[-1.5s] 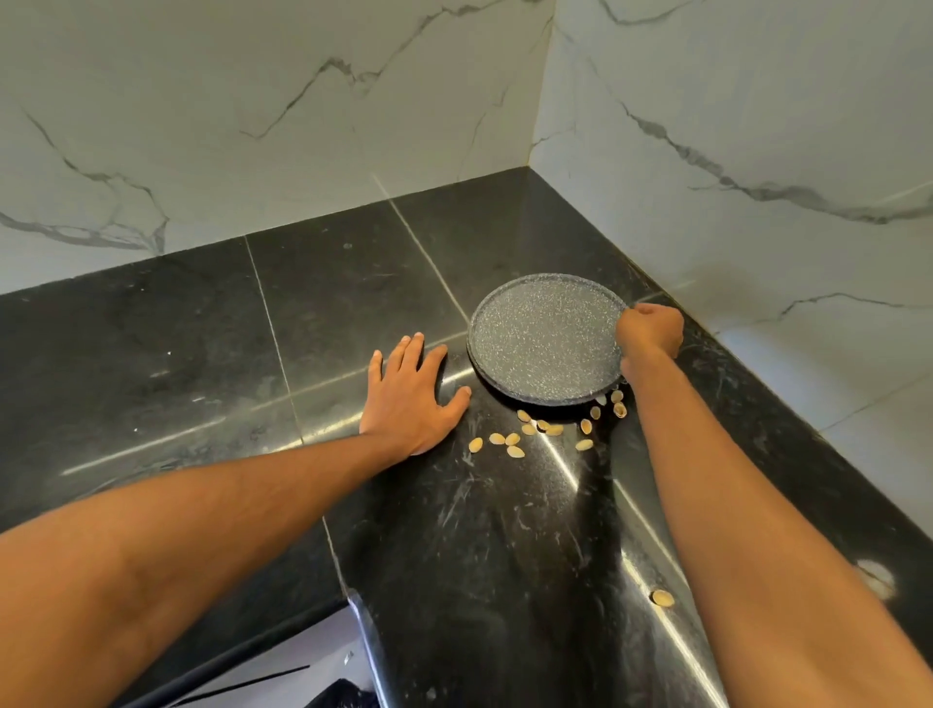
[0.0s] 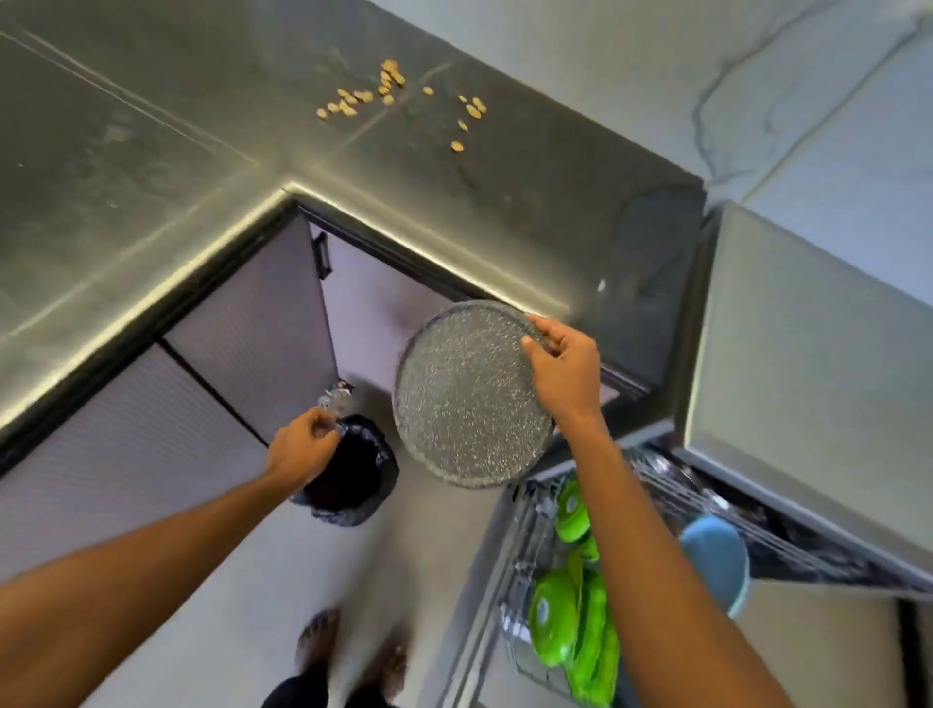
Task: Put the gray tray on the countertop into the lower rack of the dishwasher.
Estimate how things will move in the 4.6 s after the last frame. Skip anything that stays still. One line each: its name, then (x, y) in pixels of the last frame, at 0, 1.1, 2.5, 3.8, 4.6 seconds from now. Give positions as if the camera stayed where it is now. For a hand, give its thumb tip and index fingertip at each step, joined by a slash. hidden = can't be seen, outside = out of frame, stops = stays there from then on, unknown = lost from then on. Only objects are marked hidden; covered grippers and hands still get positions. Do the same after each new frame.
gray speckled round tray: (474, 394) (713, 621) (670, 555) (682, 579) (684, 556)
left hand: (334, 438)/(337, 430) (564, 600)/(559, 587) (546, 527)/(549, 514) stops
right hand: (527, 340)/(527, 316) (748, 641)/(753, 630) (679, 580)/(706, 570) (697, 609)/(712, 599) (700, 583)/(714, 571)

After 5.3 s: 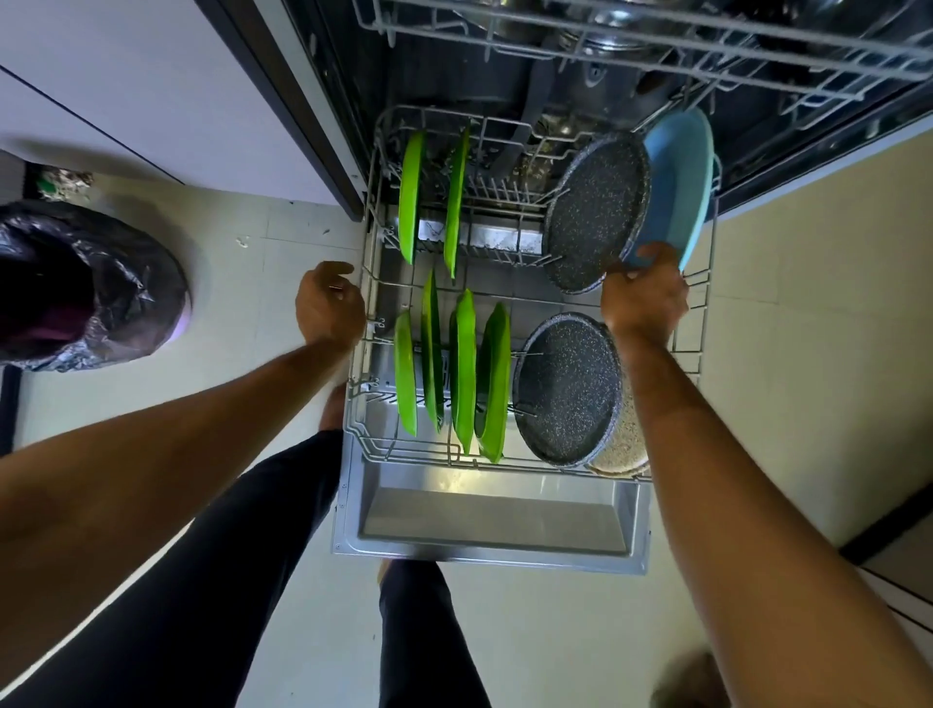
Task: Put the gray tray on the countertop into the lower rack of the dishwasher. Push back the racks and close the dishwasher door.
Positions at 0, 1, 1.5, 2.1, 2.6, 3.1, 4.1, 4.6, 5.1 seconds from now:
lower dishwasher wire rack: (528, 292) (539, 309) (535, 295) (539, 225) (545, 174) (541, 130) (545, 107) (546, 132) (546, 132)
left hand: (341, 290)/(348, 270) (503, 537)/(513, 473) (524, 538)/(509, 459) (528, 452)/(519, 373) (539, 385)/(526, 303) (542, 280)/(538, 222) (564, 233)/(541, 157) (540, 428)/(542, 386) (490, 589)/(489, 528)
right hand: (624, 264)/(645, 248) (513, 538)/(531, 475) (502, 535)/(530, 465) (516, 460)/(535, 378) (513, 391)/(541, 307) (543, 302)/(558, 222) (551, 223)/(558, 157) (563, 370)/(559, 344) (508, 580)/(511, 532)

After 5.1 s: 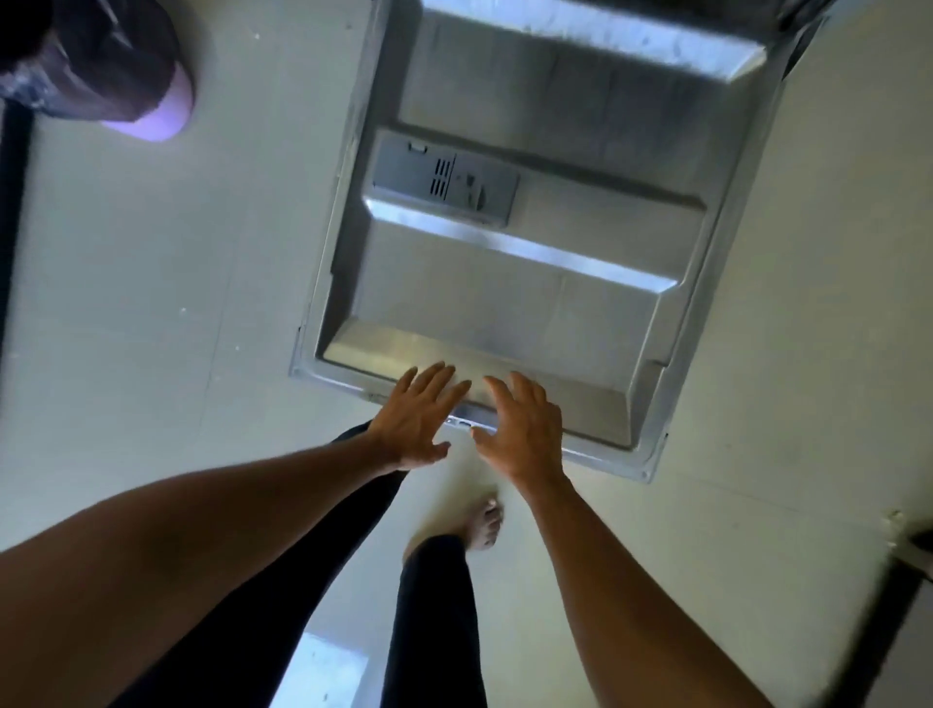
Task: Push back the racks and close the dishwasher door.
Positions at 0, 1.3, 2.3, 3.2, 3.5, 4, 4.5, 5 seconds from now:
silver dishwasher door: (539, 219) (524, 277) (510, 215) outside hidden hidden hidden hidden
left hand: (451, 445)/(464, 378) (434, 427)/(465, 377) (433, 400)/(493, 322) unknown
right hand: (472, 433)/(489, 383) (497, 446)/(543, 446) (513, 465)/(561, 500) unknown

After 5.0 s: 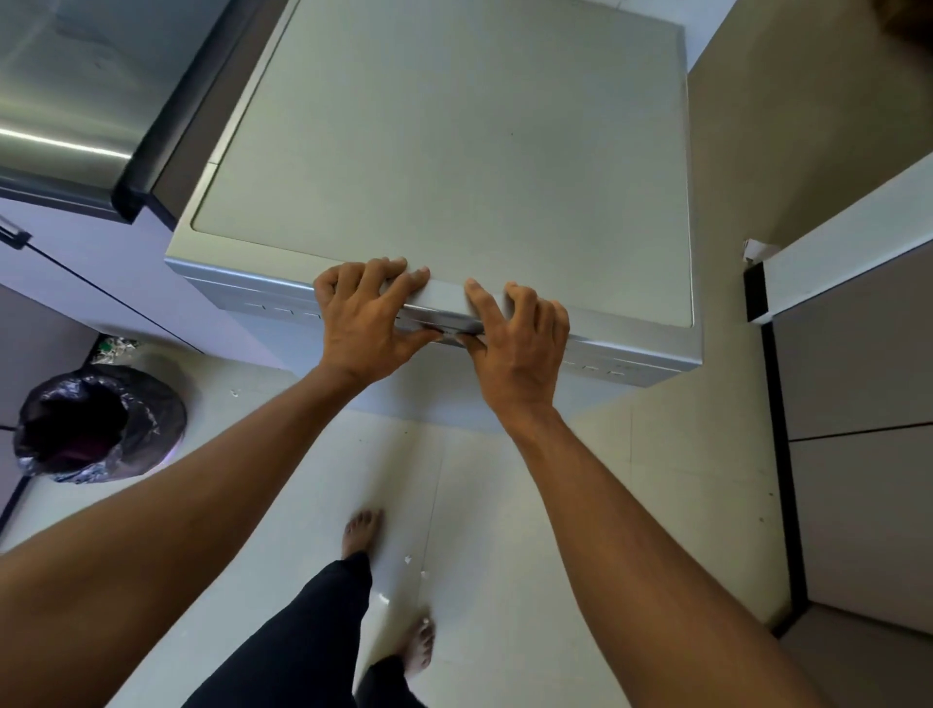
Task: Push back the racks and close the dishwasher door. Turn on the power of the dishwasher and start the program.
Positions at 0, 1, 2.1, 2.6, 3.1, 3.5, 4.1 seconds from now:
left hand: (446, 322)/(416, 272) (341, 138)/(346, 134) outside outside outside outside (225, 228)/(236, 191)
right hand: (467, 334)/(482, 283) (422, 165)/(421, 151) outside outside outside (361, 19)/(355, 3) (290, 236)/(299, 212)

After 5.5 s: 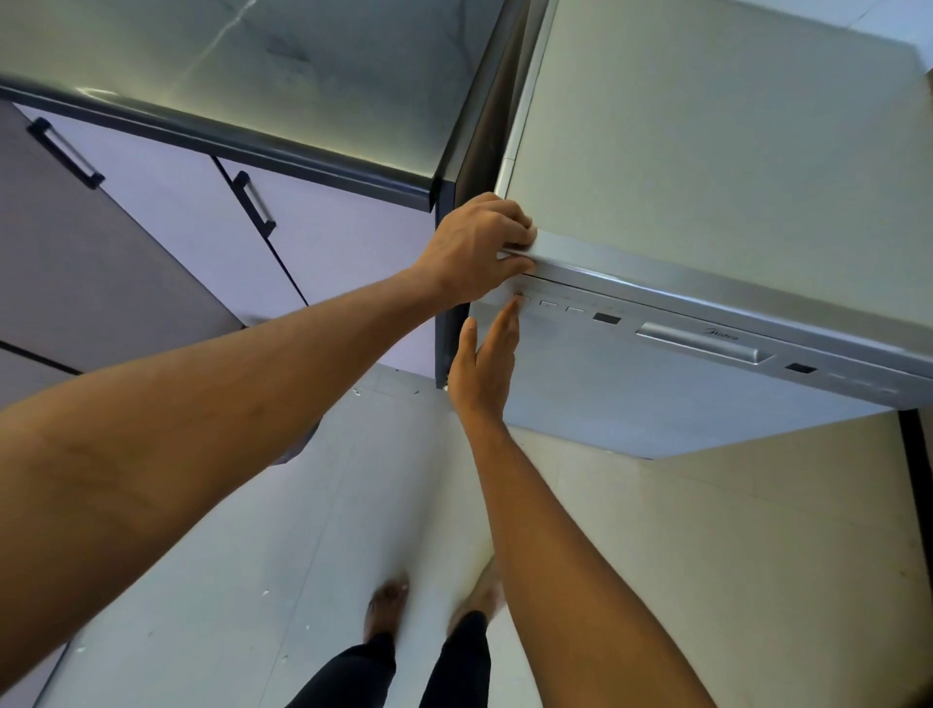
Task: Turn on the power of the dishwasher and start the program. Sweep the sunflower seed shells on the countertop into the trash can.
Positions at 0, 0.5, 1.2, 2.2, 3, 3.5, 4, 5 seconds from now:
left hand: (530, 264)/(529, 240) (531, 264)/(526, 241) (530, 265)/(525, 235) (542, 266)/(527, 237) (480, 205)/(473, 204) (110, 117)/(116, 113) (6, 28)/outside outside
right hand: (473, 319)/(515, 298) (475, 325)/(514, 297) (500, 333)/(531, 306) (610, 249)/(609, 238) (597, 209)/(590, 196) (255, 114)/(257, 107) (150, 30)/outside outside

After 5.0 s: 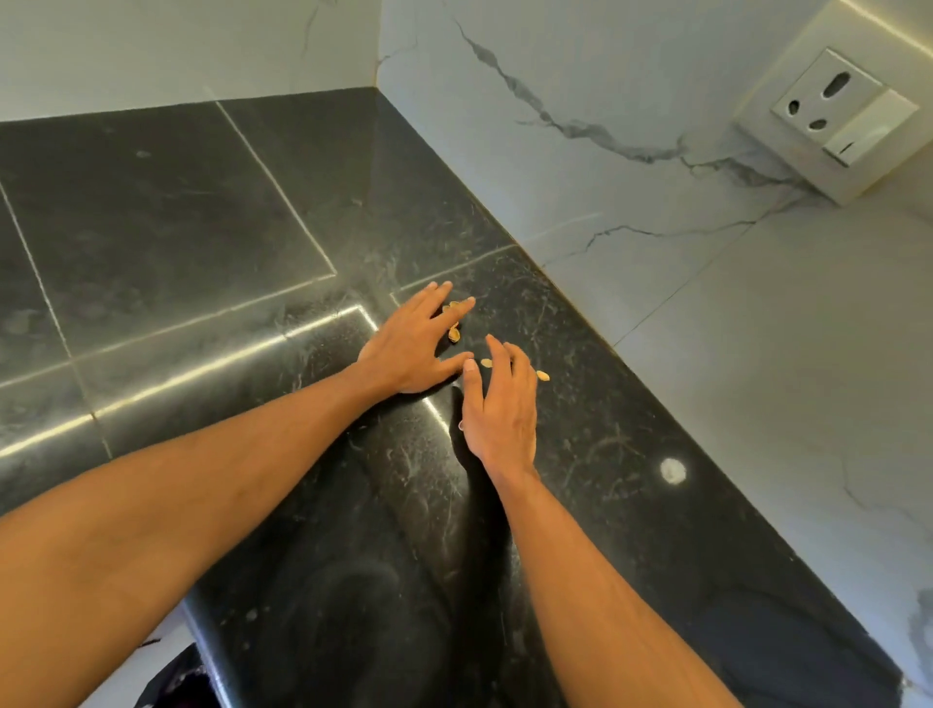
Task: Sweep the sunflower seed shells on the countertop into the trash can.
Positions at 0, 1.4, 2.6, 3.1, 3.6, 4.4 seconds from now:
larger bunch of seed shells: (450, 321) (412, 362) (408, 364) (409, 390) (364, 426) hidden
smaller bunch of seed shells: (513, 371) hidden hidden (420, 455) (414, 465) hidden
left hand: (473, 354)/(468, 298) (420, 359)/(405, 365) (418, 349)/(402, 366) (435, 372)/(427, 399) (389, 429)/(387, 416) (411, 421)/(375, 427)
right hand: (472, 361)/(495, 337) (471, 392)/(478, 408) (447, 398)/(474, 435) (426, 413)/(416, 426) (425, 417)/(410, 432) (461, 432)/(469, 477)

